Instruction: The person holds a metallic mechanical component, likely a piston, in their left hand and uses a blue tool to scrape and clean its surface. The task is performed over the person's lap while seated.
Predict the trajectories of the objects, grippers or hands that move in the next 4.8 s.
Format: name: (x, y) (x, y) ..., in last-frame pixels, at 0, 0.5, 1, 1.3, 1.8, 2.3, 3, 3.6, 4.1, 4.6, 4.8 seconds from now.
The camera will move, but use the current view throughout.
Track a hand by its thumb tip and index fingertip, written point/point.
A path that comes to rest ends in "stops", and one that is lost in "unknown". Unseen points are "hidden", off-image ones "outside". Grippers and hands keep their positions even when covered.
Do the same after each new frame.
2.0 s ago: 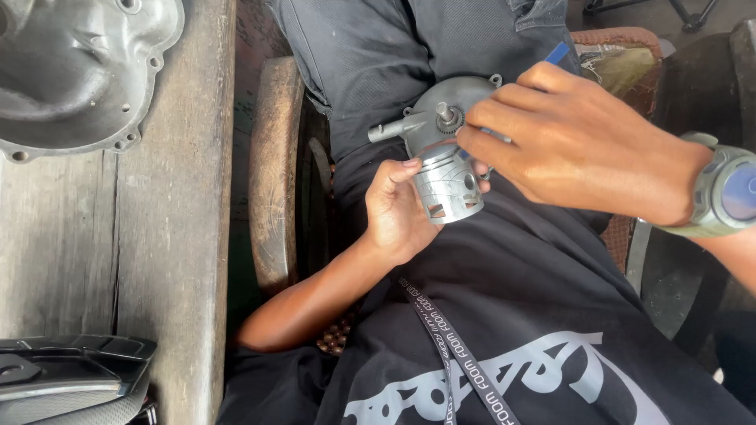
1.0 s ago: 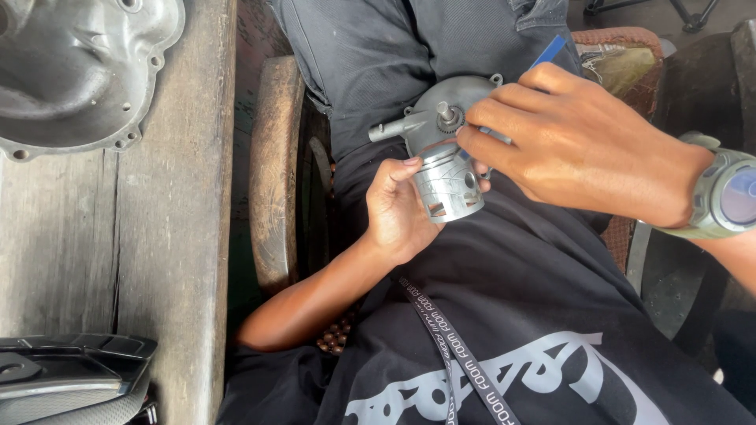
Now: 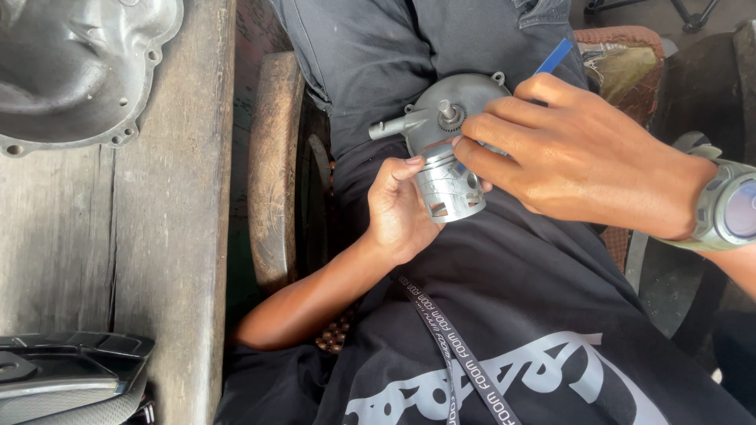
long blue scraping tool: (514, 102) (511, 97) (510, 105) (517, 92) (517, 85) (517, 101) (529, 149) (535, 119) (535, 123) (534, 129) (545, 110)
left hand: (419, 157)/(469, 142) (417, 159)/(461, 134) (412, 154)/(453, 127) (411, 153)/(451, 128) (413, 154)/(460, 129) (415, 155)/(464, 129) (409, 154)/(453, 128) (411, 154)/(452, 129) (413, 154)/(451, 129) (414, 156)/(454, 132) (415, 153)/(457, 129)
right hand: (486, 145)/(471, 144) (508, 129)/(468, 136) (504, 140)/(470, 146) (503, 133)/(477, 133) (508, 129)/(476, 128) (503, 125)/(462, 134) (488, 155)/(455, 168) (476, 159)/(460, 160) (478, 159)/(464, 166) (471, 168)/(466, 173) (477, 150)/(465, 152)

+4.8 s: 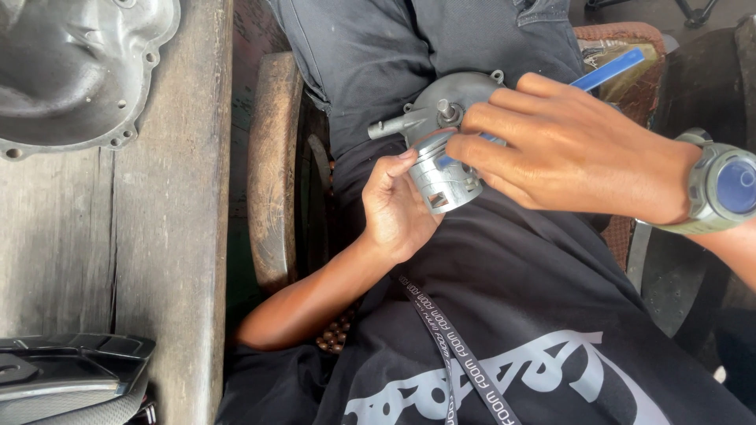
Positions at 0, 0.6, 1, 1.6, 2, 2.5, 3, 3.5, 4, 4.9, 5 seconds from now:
long blue scraping tool: (541, 109) (535, 119) (535, 116) (533, 127) (536, 128) (533, 136) (534, 131) (535, 130) (534, 131) (537, 122) (535, 131)
left hand: (412, 153)/(454, 128) (404, 151)/(452, 127) (406, 149)/(457, 127) (417, 141)/(458, 130) (415, 135)/(458, 142) (413, 136)/(460, 131) (410, 149)/(453, 142) (419, 141)/(453, 113) (409, 150)/(453, 115) (414, 141)/(454, 114) (416, 143)/(454, 115)
right hand: (474, 149)/(462, 151) (473, 156)/(463, 161) (474, 153)/(462, 160) (472, 169)/(461, 172) (470, 170)/(459, 168) (469, 171)/(455, 173) (469, 165)/(457, 167) (468, 163)/(459, 170) (467, 165)/(460, 167) (468, 165)/(460, 161) (466, 171)/(459, 171)

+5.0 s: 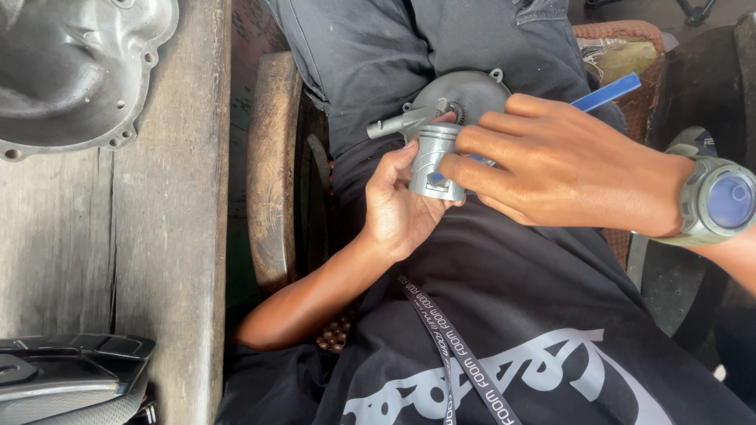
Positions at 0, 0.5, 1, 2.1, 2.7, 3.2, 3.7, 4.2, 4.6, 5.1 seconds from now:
long blue scraping tool: (534, 130) (539, 128) (541, 121) (540, 122) (541, 120) (543, 117) (544, 113) (543, 118) (536, 134) (541, 123)
right hand: (465, 171)/(458, 170) (469, 167)/(462, 166) (473, 160)/(466, 162) (474, 161)/(468, 161) (470, 164)/(465, 158) (469, 172)/(467, 153) (466, 166)/(467, 150) (469, 172)/(469, 157) (469, 170)/(464, 171) (472, 162)/(468, 161)

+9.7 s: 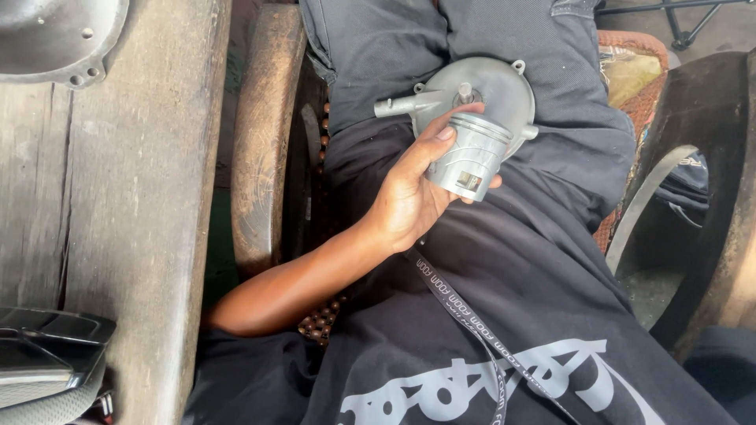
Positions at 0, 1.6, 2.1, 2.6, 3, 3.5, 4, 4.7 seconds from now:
long blue scraping tool: hidden hidden hidden (596, 121) (556, 126) (588, 114) (581, 127) (601, 105)

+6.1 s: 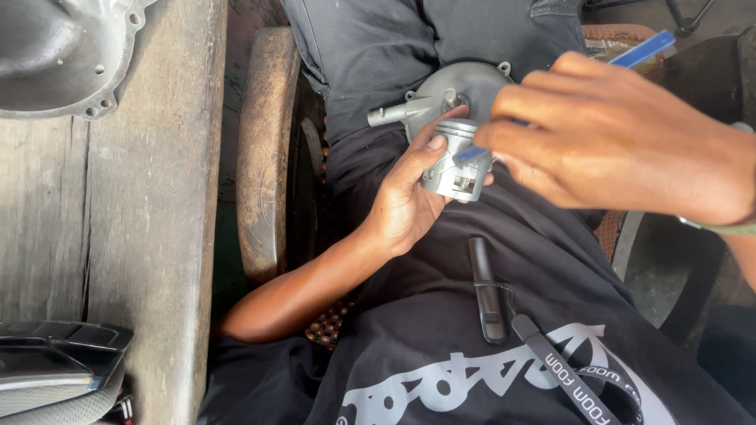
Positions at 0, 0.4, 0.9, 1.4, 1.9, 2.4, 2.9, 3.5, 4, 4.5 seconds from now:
long blue scraping tool: (565, 98) (552, 109) (554, 101) (557, 91) (548, 94) (549, 91) (545, 100) (546, 92) stops
left hand: (442, 139)/(468, 109) (441, 140)/(469, 113) (440, 137)/(464, 117) (441, 136)/(469, 121) (439, 133)/(476, 130) stops
right hand: (499, 152)/(488, 142) (502, 151)/(485, 151) (499, 147)/(488, 143) (498, 143)/(489, 138) (500, 142)/(492, 138) (496, 143)/(493, 142) (494, 148)/(486, 145) (495, 140)/(480, 136) (500, 134)/(475, 137) (513, 125)/(468, 141)

